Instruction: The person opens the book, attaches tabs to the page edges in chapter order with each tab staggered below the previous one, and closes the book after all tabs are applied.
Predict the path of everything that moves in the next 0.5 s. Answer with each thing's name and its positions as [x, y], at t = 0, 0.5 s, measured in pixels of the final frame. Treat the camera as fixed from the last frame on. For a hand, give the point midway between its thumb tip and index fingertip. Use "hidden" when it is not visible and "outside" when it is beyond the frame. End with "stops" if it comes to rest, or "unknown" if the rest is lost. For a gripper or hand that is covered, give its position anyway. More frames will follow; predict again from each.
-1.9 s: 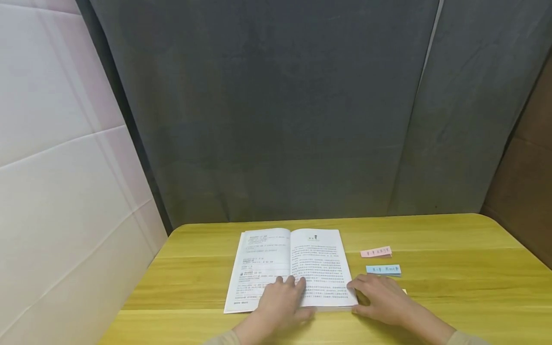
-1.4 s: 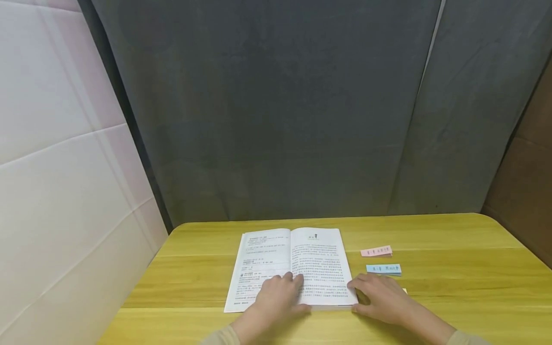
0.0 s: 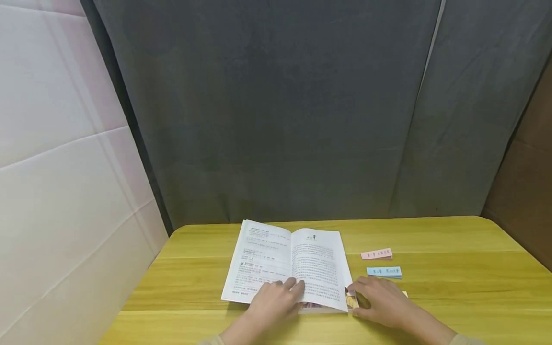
left hand: [288, 294] [290, 281]

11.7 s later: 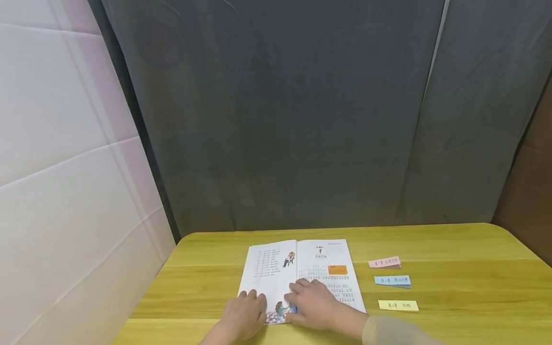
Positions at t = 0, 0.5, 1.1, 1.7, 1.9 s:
left hand: [251, 307] [251, 307] [252, 308] [251, 301] [258, 288]
right hand: [274, 305] [279, 314] [279, 315] [283, 308] [297, 298]

